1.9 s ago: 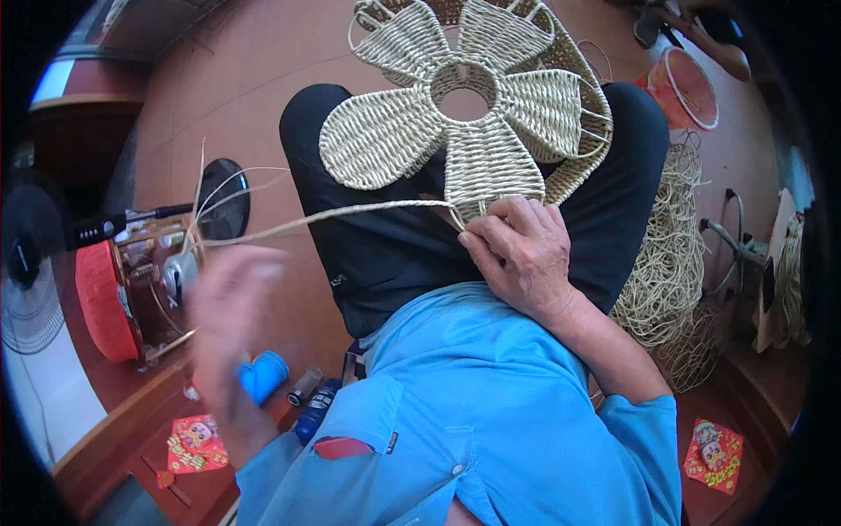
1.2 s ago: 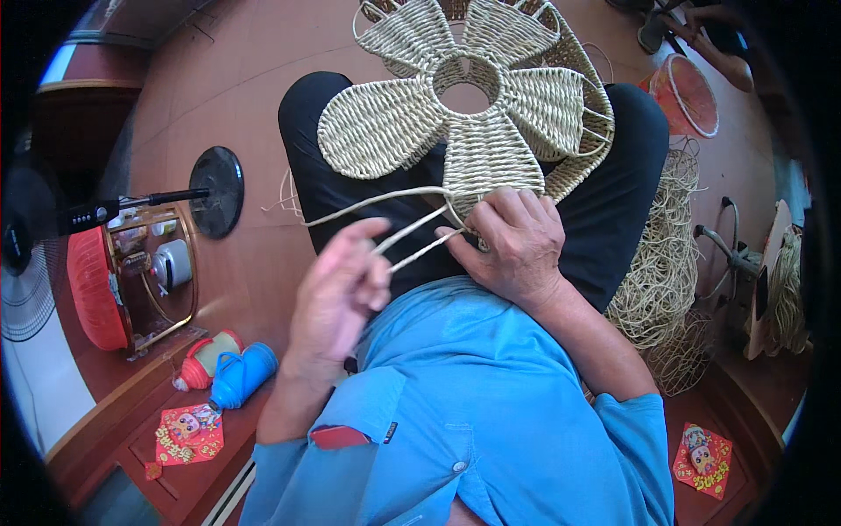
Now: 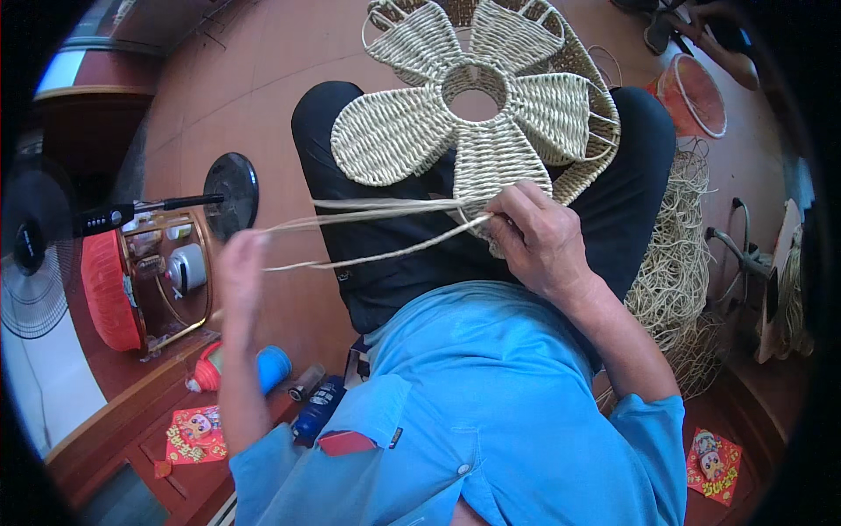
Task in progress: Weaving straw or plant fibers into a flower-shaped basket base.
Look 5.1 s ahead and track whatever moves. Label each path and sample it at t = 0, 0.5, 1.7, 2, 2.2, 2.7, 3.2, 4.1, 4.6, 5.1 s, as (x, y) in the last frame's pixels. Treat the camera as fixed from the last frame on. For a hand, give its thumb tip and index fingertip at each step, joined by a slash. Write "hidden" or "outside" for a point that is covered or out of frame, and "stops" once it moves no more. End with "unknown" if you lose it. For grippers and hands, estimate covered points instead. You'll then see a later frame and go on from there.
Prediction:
twisted straw weaving cord: (315, 264) (271, 305) (355, 289) (375, 250) (398, 247) (401, 243) (427, 232) (566, 197) (571, 179) (566, 183)
left hand: (263, 236)/(266, 235) (141, 305)/(140, 309) (474, 224)/(466, 219) (483, 231)/(478, 223) (486, 238)/(481, 227) (484, 242)/(484, 231) (486, 247)/(481, 223) (532, 217)/(525, 212) (533, 251)/(531, 221) (547, 253)/(539, 207)
right hand: (489, 223)/(499, 214) (484, 218)/(498, 210) (490, 208)/(499, 198) (509, 217)/(512, 202) (517, 220)/(510, 199) (508, 236)/(479, 166) (524, 217)/(523, 183) (598, 224)/(601, 219) (565, 207)/(563, 148) (560, 205)/(560, 126)

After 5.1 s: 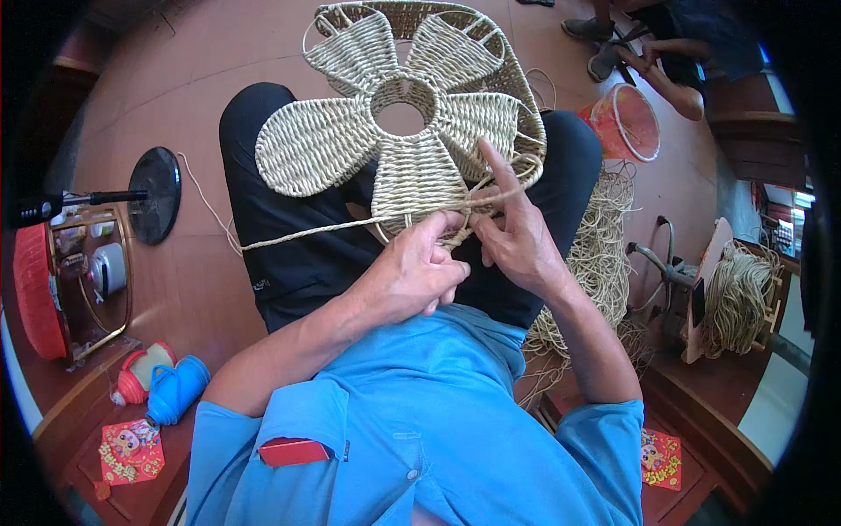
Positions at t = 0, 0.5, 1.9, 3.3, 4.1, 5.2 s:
twisted straw weaving cord: (489, 200) (488, 219) (481, 239) (579, 323) (598, 258) (514, 250)
left hand: (465, 266)/(460, 221) (457, 267)/(460, 224) (453, 293)/(455, 240) (480, 300)/(456, 292) (460, 294)/(436, 292) (414, 236)/(419, 275)
right hand: (481, 221)/(489, 144) (481, 219)/(503, 145) (480, 242)/(498, 243) (680, 326)/(672, 331) (699, 315)/(697, 314) (646, 251)/(648, 237)

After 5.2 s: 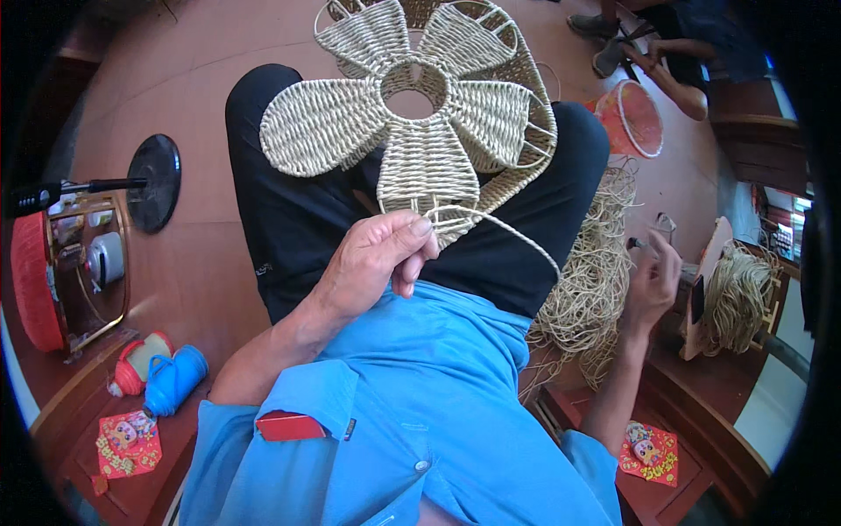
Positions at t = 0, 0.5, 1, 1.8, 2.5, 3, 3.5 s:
twisted straw weaving cord: (526, 239) (533, 219) (537, 209) (530, 218) (514, 220) (514, 219) (326, 227)
left hand: (426, 222)/(428, 261) (420, 190)/(439, 213) (395, 183)/(396, 170) (432, 213)/(432, 180) (392, 209)/(398, 183) (372, 216)/(374, 196) (267, 229)/(280, 210)
right hand: (652, 248)/(654, 234) (463, 253)/(461, 220) (442, 251)/(447, 215) (440, 245)/(450, 220) (441, 243)/(451, 219) (413, 245)/(417, 219) (378, 240)/(381, 229)

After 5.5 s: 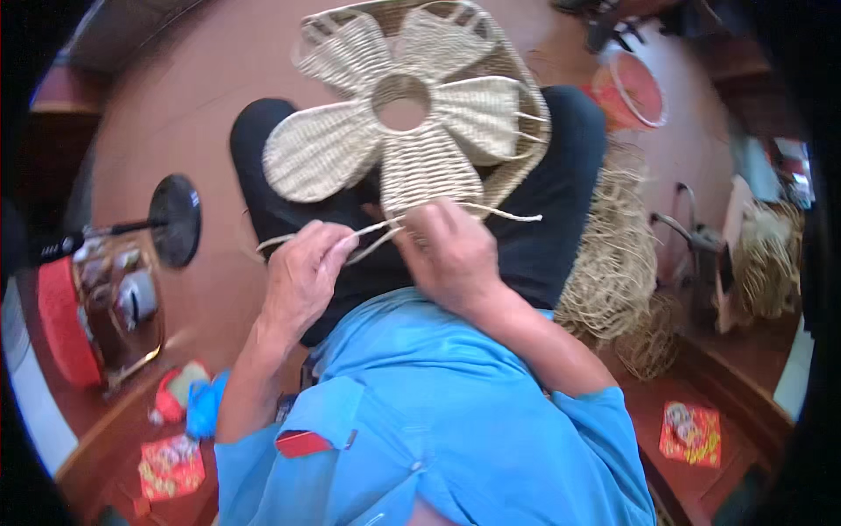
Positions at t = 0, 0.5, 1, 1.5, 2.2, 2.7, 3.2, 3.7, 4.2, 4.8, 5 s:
flower-shaped woven basket: (405, 116) (384, 124) (386, 123) (390, 123) (383, 123) (381, 125) (386, 117) (388, 124) (390, 121) (387, 126) (386, 118)
twisted straw weaving cord: (365, 231) (299, 260) (287, 275) (257, 290) (287, 249) (237, 319) (301, 273) (271, 299) (287, 277) (290, 267) (290, 264)
left hand: (337, 241)/(336, 235) (314, 276)/(320, 260) (360, 235)/(362, 207) (139, 331)/(142, 324) (389, 275)/(385, 252) (113, 319)/(113, 314) (112, 285)/(112, 277) (389, 248)/(382, 237) (398, 258)/(400, 242) (411, 262)/(403, 245) (410, 255)/(396, 233)
right hand: (402, 236)/(409, 232) (390, 246)/(399, 240) (391, 253)/(404, 244) (393, 239)/(407, 240) (401, 235)/(407, 230) (405, 226)/(410, 218) (411, 216)/(418, 209) (410, 221)/(414, 214) (409, 229)/(406, 211) (414, 235)/(397, 185) (427, 222)/(425, 196)

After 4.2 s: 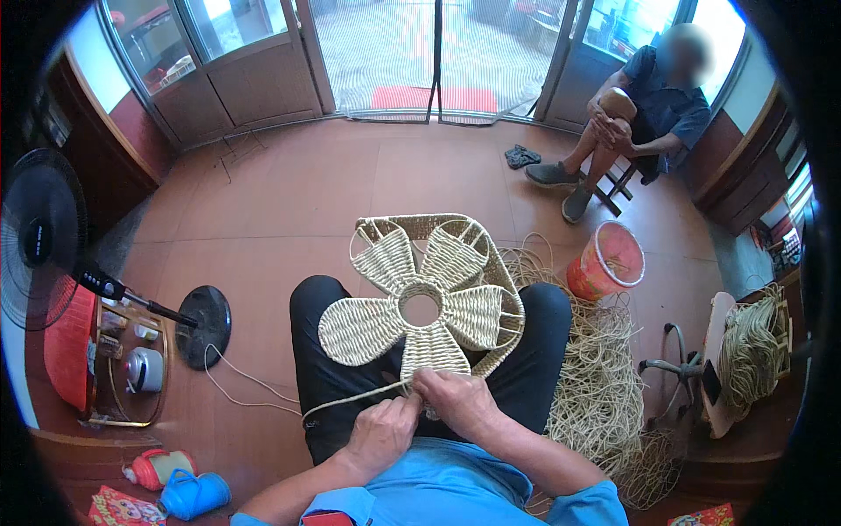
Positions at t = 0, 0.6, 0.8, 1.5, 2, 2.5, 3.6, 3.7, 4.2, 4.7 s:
twisted straw weaving cord: (322, 406) (325, 400) (328, 397) (494, 371) (484, 359) (460, 360) (375, 388) (374, 386) stops
left hand: (412, 412)/(416, 401) (423, 417)/(418, 403) (422, 411)/(414, 393) (452, 390)/(447, 385) (458, 389)/(457, 383) (460, 412)/(468, 383) (463, 414)/(466, 389) (459, 413)/(467, 389) (446, 406)/(453, 390) (444, 403)/(453, 389)
right hand: (425, 392)/(425, 378) (428, 397)/(421, 358) (440, 389)/(441, 369) (545, 337)/(557, 323) (478, 380)/(486, 372) (479, 378)/(470, 340) (465, 381)/(463, 342) (457, 382)/(461, 342) (461, 387)/(469, 350) (461, 388)/(471, 366)

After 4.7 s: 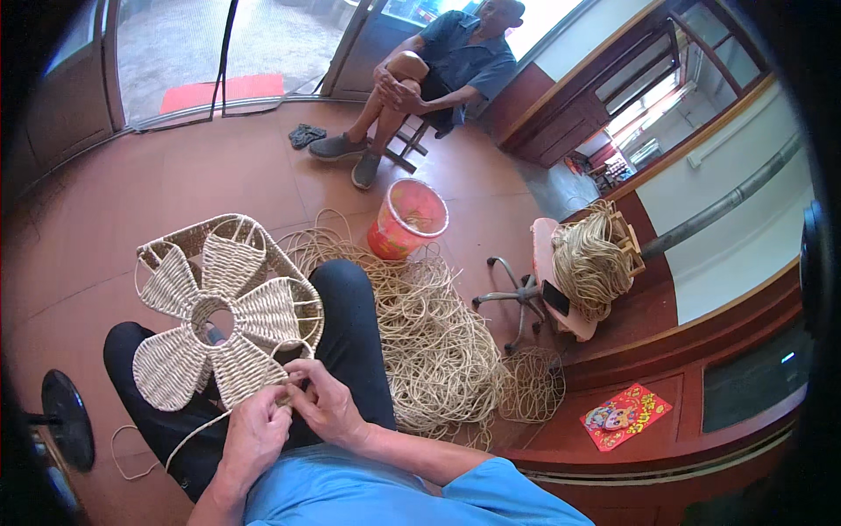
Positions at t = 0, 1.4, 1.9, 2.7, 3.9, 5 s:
twisted straw weaving cord: (208, 425) (289, 379) (326, 355) (420, 334) (380, 353) (326, 367)
left hand: (282, 412)/(286, 394) (270, 397)/(268, 393) (300, 397)/(291, 392) (303, 392)/(296, 395) (271, 400)/(266, 405) (250, 395)/(240, 400)
right hand: (292, 391)/(290, 367) (299, 382)/(305, 374) (353, 343)/(353, 326) (559, 251)/(555, 257) (538, 262)/(537, 254) (362, 352)/(354, 337)

